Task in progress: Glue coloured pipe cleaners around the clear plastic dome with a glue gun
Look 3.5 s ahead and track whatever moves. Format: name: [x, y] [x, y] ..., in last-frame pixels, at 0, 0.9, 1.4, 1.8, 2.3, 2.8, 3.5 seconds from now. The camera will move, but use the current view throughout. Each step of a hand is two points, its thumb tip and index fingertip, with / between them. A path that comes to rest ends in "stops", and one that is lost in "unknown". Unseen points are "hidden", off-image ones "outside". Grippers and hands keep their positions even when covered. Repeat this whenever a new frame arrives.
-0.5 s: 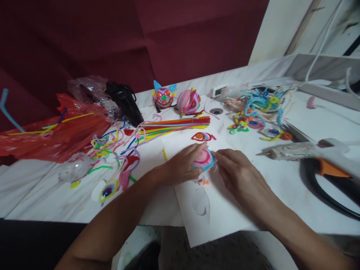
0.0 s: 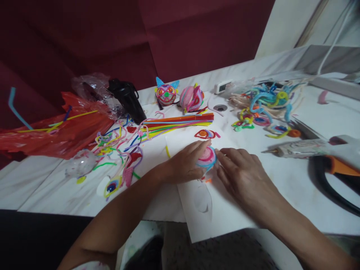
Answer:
clear plastic dome with pink and blue pipe cleaner rings: [206, 161] [206, 161] [205, 160] [212, 159] [219, 162] stops
white paper sheet: [217, 187] [217, 187] [217, 187] [227, 192] [233, 196] [227, 190] [227, 190]
left hand: [204, 170]/[212, 142] [207, 172]/[213, 144] [207, 168]/[211, 142] [214, 167]/[215, 143] [217, 170]/[218, 146] [214, 172]/[219, 147] [214, 173]/[221, 145]
right hand: [217, 165]/[213, 154] [215, 167]/[213, 160] [214, 164]/[213, 160] [223, 163]/[219, 154] [229, 169]/[223, 157] [231, 174]/[227, 157] [223, 180]/[227, 157]

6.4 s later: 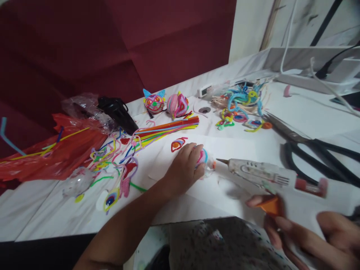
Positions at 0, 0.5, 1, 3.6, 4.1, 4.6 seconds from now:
white glue gun with orange trigger: hidden hidden [268, 192] hidden [300, 142] [300, 142]

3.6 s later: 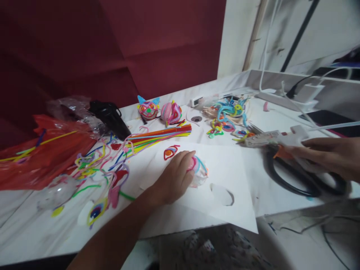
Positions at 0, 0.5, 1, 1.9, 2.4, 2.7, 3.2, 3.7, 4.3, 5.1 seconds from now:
left hand: [192, 172]/[195, 154] [194, 172]/[195, 156] [193, 173]/[195, 156] [193, 172]/[195, 156] [196, 175]/[195, 156] [198, 177]/[194, 157] [196, 174]/[193, 155] [193, 171]/[194, 154] stops

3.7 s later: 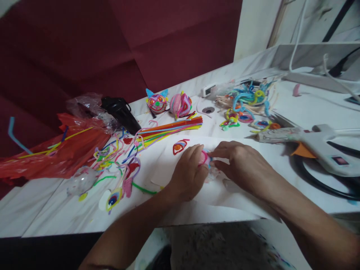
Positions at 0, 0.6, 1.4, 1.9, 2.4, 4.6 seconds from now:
clear plastic dome with pink and blue pipe cleaner rings: [206, 163] [207, 164] [207, 164] [206, 164] [204, 163] [198, 165]
right hand: [216, 160]/[207, 158] [217, 160]/[209, 162] [215, 161]/[209, 164] [214, 161]/[207, 157] [213, 162]/[206, 158] [204, 158]/[199, 164]

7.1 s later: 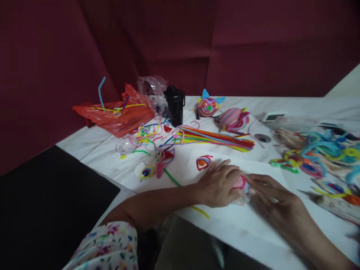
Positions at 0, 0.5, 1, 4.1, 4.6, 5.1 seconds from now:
clear plastic dome with pink and blue pipe cleaner rings: [241, 187] [235, 183] [234, 181] [247, 182] stops
purple pipe cleaner: hidden hidden hidden hidden [160, 120] [167, 134]
left hand: [243, 194]/[243, 175] [238, 188]/[243, 171] [238, 188]/[238, 168] unknown

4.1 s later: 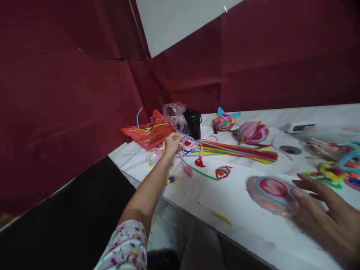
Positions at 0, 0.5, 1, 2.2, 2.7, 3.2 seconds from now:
purple pipe cleaner: hidden [182, 134] [188, 145] outside outside [287, 249]

